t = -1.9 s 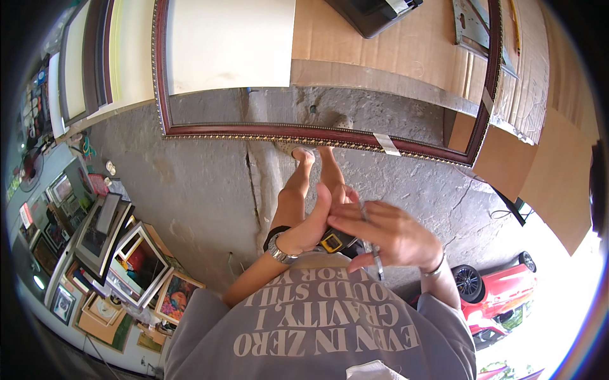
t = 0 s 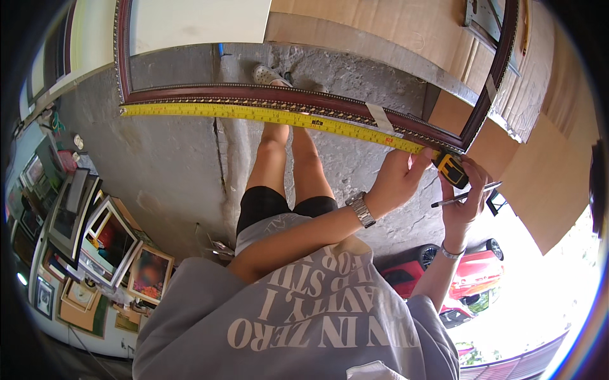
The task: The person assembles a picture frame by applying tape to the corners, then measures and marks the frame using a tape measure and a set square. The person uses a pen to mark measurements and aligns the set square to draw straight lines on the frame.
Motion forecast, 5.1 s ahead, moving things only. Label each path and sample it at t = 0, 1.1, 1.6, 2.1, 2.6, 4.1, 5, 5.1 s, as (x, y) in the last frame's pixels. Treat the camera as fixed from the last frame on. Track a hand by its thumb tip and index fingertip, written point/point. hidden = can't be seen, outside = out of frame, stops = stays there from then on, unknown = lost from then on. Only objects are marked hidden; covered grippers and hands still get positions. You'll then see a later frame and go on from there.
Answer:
yellow and black tape measure: (453, 171) (468, 167) (468, 166) (471, 166) (473, 166) (377, 202) outside outside
black ballpoint pen: (466, 195) (457, 163) (452, 162) (450, 160) (452, 159) (396, 212) (496, 106) (484, 106)
left hand: (432, 155)/(433, 151) (435, 155)/(425, 156) (435, 153)/(427, 153) (436, 152)/(429, 153) (437, 152)/(428, 155) (352, 208)/(351, 180) outside outside
right hand: (443, 171)/(465, 163) (415, 136)/(413, 132) (412, 133)/(409, 129) (413, 133)/(410, 128) (413, 132)/(408, 126) (358, 219)/(381, 176) (496, 76)/(511, 85) (483, 82)/(498, 84)

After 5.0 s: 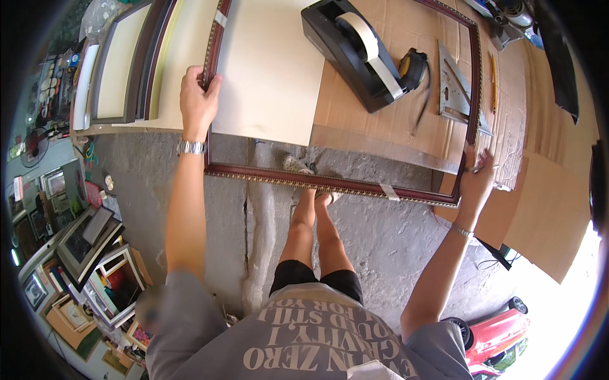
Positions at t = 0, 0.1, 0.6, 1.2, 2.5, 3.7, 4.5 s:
dark red wooden picture frame: (324, 182) (325, 182) (346, 244) (322, 253) (333, 220) stops
yellow and black tape measure: (412, 68) (412, 68) (412, 68) (412, 68) (172, 223) (217, 198) (216, 203)
black ballpoint pen: (476, 167) (467, 171) (514, 104) (452, 118) (446, 277) (325, 269) (319, 265)
left hand: (217, 74)/(204, 71) (213, 74)/(201, 68) (272, 232)/(270, 224) (348, 258)/(345, 253) (187, 212)/(155, 199) (242, 204)/(200, 192) (242, 205)/(201, 194)
right hand: (471, 144)/(486, 146) (463, 152)/(477, 149) (502, 81)/(511, 68) (430, 99)/(436, 67) (446, 257)/(451, 250) (310, 241)/(309, 239) (304, 237)/(301, 233)

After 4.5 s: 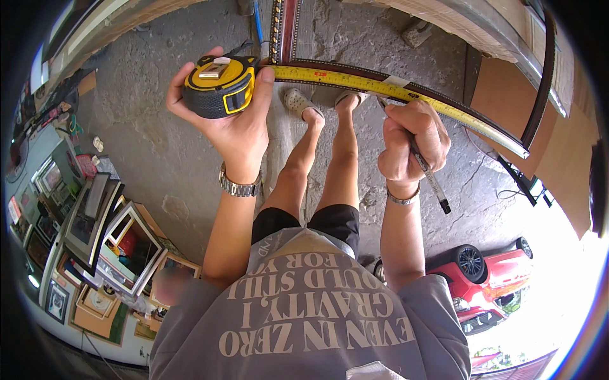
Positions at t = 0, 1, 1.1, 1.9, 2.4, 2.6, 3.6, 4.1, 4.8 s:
yellow and black tape measure: (221, 85) (221, 86) (220, 86) (171, 86) hidden hidden hidden hidden hidden
black ballpoint pen: (425, 167) (424, 162) (425, 161) (500, 319) (573, 146) (566, 67) (558, 76) (541, 96) (534, 107)
metal triangular set square: hidden hidden hidden hidden hidden hidden hidden (523, 171) (543, 161)
left hand: (271, 74)/(192, 66) (276, 74)/(194, 66) (276, 75)/(194, 67) (255, 68)/(169, 75) outside unknown
right hand: (393, 119)/(391, 110) (395, 118)/(393, 110) (393, 120)/(393, 112) (495, 304)/(501, 272) (577, 118)/(575, 105) unknown

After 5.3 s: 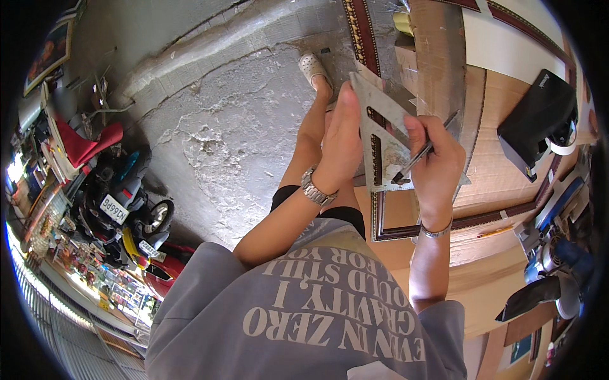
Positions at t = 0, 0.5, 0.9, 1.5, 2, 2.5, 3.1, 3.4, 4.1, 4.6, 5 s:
black ballpoint pen: (422, 152) (424, 154) (424, 152) (425, 151) (427, 153) (429, 149) (429, 102) (431, 106) (418, 108) (422, 106) (421, 103)
metal triangular set square: (390, 142) (393, 138) (394, 134) (393, 133) (393, 131) (393, 130) (392, 126) (389, 124) (388, 127) stops
left hand: (340, 91)/(374, 84) (363, 103)/(349, 78) (364, 103)/(349, 78) (364, 103)/(349, 81) (366, 103)/(354, 82) (370, 104)/(356, 83) (369, 102)/(354, 80) stops
right hand: (405, 120)/(414, 125) (409, 122)/(416, 129) (411, 121)/(418, 128) (409, 121)/(415, 127) (410, 123)/(416, 127) (415, 121)/(419, 117) (388, 91)/(391, 74) (386, 94)/(390, 78) (377, 99)/(379, 79) (380, 95)/(381, 80) (378, 92)/(380, 77)

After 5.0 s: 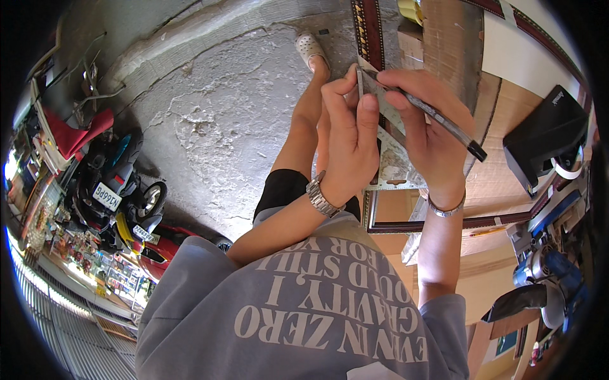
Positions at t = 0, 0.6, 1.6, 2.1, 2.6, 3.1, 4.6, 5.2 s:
black ballpoint pen: (430, 112) (431, 111) (431, 113) (466, 171) (451, 215) (418, 262) (442, 272) (476, 255)
metal triangular set square: (392, 142) (391, 142) (390, 143) (395, 144) (402, 187) (417, 194) (476, 234) (466, 221)
left hand: (372, 100)/(358, 73) (370, 100)/(357, 75) (367, 98)/(353, 76) (360, 98)/(348, 76) (281, 107)/(316, 71) (420, 171)/(419, 136) (488, 254)/(494, 230) (449, 222)/(462, 182)
right hand: (383, 95)/(387, 79) (384, 95)/(387, 80) (385, 94)/(385, 81) (439, 129)/(447, 111) (451, 181)/(452, 181) (431, 221)/(448, 217) (450, 251)/(451, 254) (469, 242)/(485, 242)

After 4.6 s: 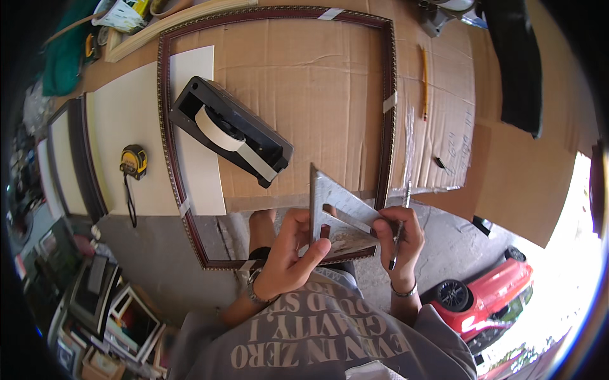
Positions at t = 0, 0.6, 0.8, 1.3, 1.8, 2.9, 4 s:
black ballpoint pen: (400, 228) (364, 214) (317, 233) (226, 265) (178, 156) (216, 260) (217, 238)
metal triangular set square: (338, 217) (310, 242) (271, 260) (201, 303) (167, 206) (193, 186) (193, 206)
left hand: (324, 242)/(319, 216) (305, 258)/(291, 233) (270, 271)/(263, 256) (192, 298)/(184, 288) (155, 215)/(163, 205) (169, 193)/(179, 186) (185, 228)/(202, 214)
right hand: (374, 220)/(384, 213) (343, 227)/(344, 211) (306, 249)/(299, 235) (209, 257)/(209, 252) (182, 183)/(181, 178) (197, 254)/(207, 243) (204, 232)/(212, 231)

